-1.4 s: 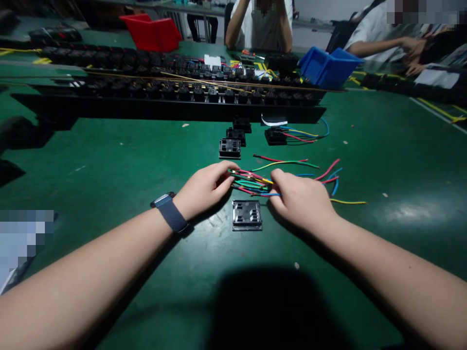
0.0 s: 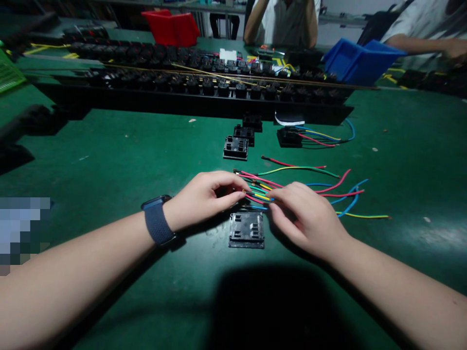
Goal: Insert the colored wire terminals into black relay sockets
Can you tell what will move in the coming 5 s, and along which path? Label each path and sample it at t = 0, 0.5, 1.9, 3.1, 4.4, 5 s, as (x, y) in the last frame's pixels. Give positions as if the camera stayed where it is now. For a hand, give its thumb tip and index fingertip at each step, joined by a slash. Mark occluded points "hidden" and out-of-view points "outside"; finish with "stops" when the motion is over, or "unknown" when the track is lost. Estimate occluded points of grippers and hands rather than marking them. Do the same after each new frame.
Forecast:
left hand: (246, 195)/(250, 194) (239, 191)/(242, 188) (245, 195)/(246, 193) (225, 182)/(235, 169) (242, 190)/(243, 182) (242, 191)/(244, 183)
right hand: (273, 208)/(266, 200) (287, 249)/(263, 236) (270, 212)/(266, 201) (272, 204)/(270, 197) stops

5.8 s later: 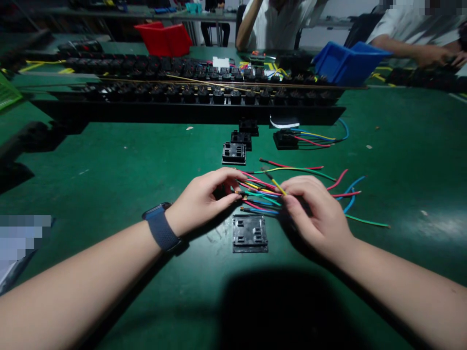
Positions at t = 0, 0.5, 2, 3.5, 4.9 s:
black relay socket: (250, 234) (250, 234) (250, 218) stops
green wire with terminal: (264, 197) (264, 199) (272, 215) (264, 222) (265, 224)
yellow wire with terminal: (279, 188) (296, 189) stops
left hand: (241, 196)/(245, 180) (244, 199)/(243, 195) (249, 225)/(255, 206) (254, 233)/(256, 207) (251, 223)/(257, 206)
right hand: (285, 202)/(280, 203) (285, 196)/(280, 175) (280, 220)/(280, 228) (272, 231)/(271, 233) (273, 231)/(288, 244)

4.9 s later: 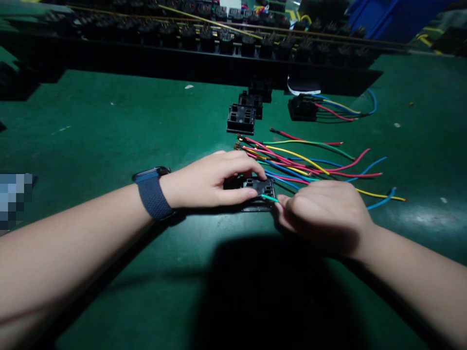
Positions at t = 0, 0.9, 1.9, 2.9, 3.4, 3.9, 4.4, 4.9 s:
black relay socket: (258, 193) (260, 196) (259, 195) (258, 195) (258, 198) (268, 193) (267, 186) (267, 184)
green wire with terminal: (271, 199) (270, 206) hidden hidden (267, 206) (268, 214) (271, 208) (267, 204)
left hand: (257, 196)/(264, 180) (259, 196)/(268, 182) (253, 194)/(269, 182) (253, 192)/(271, 184) (253, 209)/(267, 185) (261, 209)/(279, 180) (260, 210)/(282, 168) (268, 208)/(279, 167)
right hand: (280, 207)/(295, 221) (282, 219)/(291, 237) (274, 215)/(262, 209) (273, 215)/(262, 206) (277, 208)/(287, 220) (264, 228)/(268, 162) (269, 219)/(270, 164) (269, 215)/(270, 166)

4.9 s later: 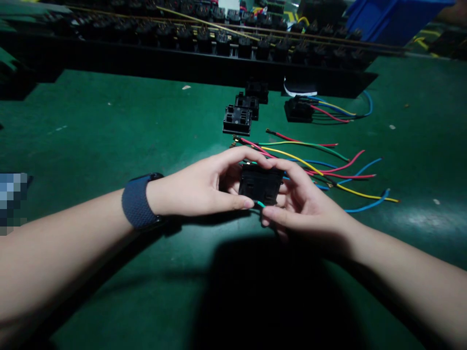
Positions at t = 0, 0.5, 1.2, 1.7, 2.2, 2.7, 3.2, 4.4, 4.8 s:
left hand: (260, 209)/(272, 169) (260, 211)/(274, 172) (250, 212)/(274, 177) (249, 213)/(273, 177) unknown
right hand: (261, 217)/(264, 168) (260, 213)/(266, 169) (260, 209)/(267, 173) (260, 218)/(264, 176) (261, 212)/(264, 174) (259, 211)/(263, 174) (261, 211)/(265, 173) (262, 213)/(265, 176) (265, 208)/(266, 177)

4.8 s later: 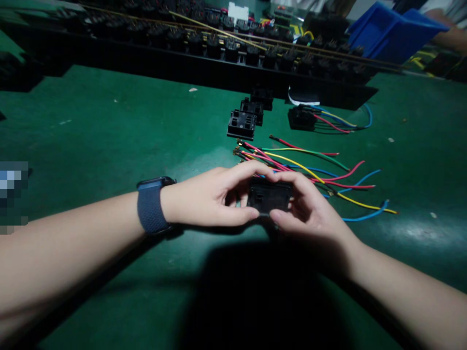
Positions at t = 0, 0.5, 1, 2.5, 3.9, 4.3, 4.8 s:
black relay socket: (269, 197) (258, 227) (255, 225) (252, 206) stops
green wire with terminal: hidden (279, 263) (276, 262) (270, 229) stops
blue wire with terminal: hidden (273, 184) (273, 186) (280, 210) (277, 215) stops
left hand: (258, 219)/(275, 182) (244, 243)/(256, 218) (243, 233)/(240, 215) (250, 221)/(238, 200) (251, 223)/(241, 199) (251, 226)/(245, 200) (251, 225)/(245, 200)
right hand: (268, 212)/(269, 182) (286, 193)/(274, 185) (283, 192)/(277, 189) (275, 211)/(298, 235) (274, 222)/(297, 239) (273, 221)/(298, 240) (269, 222)/(302, 229)

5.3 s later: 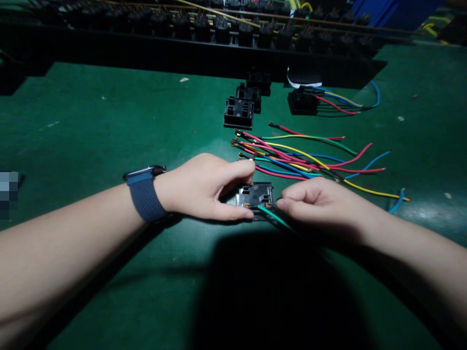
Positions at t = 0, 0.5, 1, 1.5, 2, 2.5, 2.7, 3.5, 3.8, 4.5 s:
left hand: (255, 218)/(246, 193) (256, 219)/(245, 193) (257, 220)/(244, 194) (258, 220)/(244, 194) (259, 221)/(246, 193) (260, 220)/(247, 193) (260, 220)/(246, 193) (261, 220)/(246, 193) (260, 221)/(247, 194) (247, 204)/(247, 194)
right hand: (274, 215)/(310, 218) (273, 215)/(310, 219) (276, 217)/(309, 220) (272, 216)/(311, 217) (273, 217)/(299, 220) (264, 206)/(293, 227) (265, 208)/(291, 228) (271, 214)/(303, 222) (273, 219)/(306, 222) (273, 220)/(307, 225)

